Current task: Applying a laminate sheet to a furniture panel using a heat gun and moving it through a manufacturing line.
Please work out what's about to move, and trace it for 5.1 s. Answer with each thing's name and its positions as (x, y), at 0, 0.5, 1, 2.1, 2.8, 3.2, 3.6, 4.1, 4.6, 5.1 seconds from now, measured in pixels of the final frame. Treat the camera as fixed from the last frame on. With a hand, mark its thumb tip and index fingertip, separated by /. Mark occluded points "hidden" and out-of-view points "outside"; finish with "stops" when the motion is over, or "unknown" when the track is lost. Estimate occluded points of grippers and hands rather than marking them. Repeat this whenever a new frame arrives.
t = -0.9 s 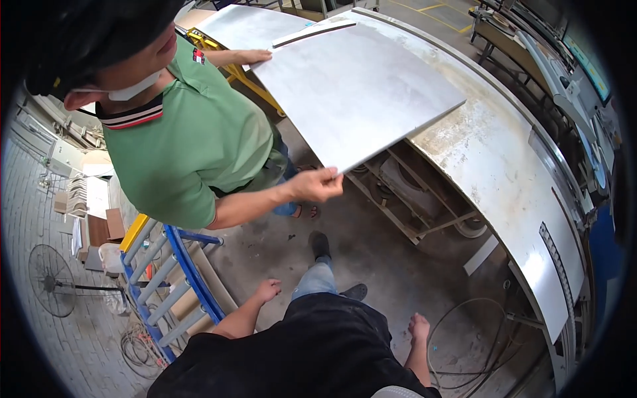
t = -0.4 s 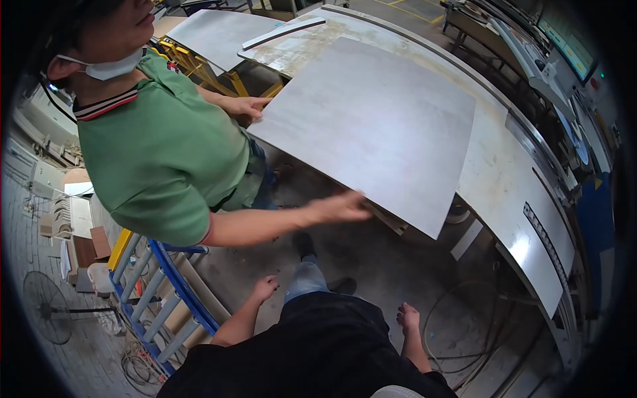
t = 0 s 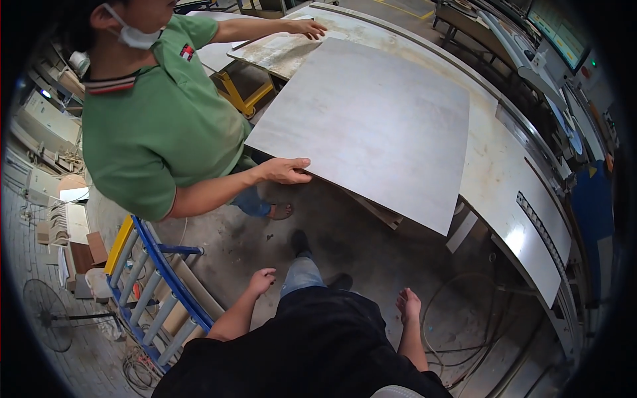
right hand: (408, 290)/(404, 290) (406, 290)/(403, 289) (401, 295)/(399, 294) (398, 303)/(396, 303) (398, 305)/(396, 305) (398, 308)/(395, 307) stops

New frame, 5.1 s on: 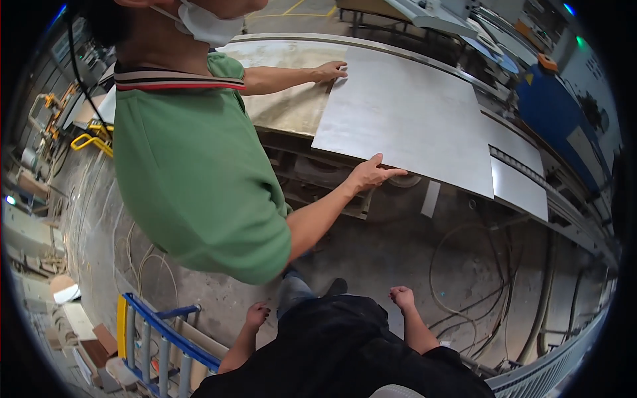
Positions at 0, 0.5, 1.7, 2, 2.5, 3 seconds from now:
left hand: (268, 310)/(268, 303) (270, 299)/(271, 290) (273, 277)/(277, 269) (270, 277)/(273, 271) (299, 206)/(302, 200) (330, 137)/(332, 122)
right hand: (392, 288)/(391, 291) (397, 300)/(395, 302) (367, 343)/(365, 345) (372, 333)/(370, 334) (390, 319)/(387, 320) (351, 323)/(352, 321)

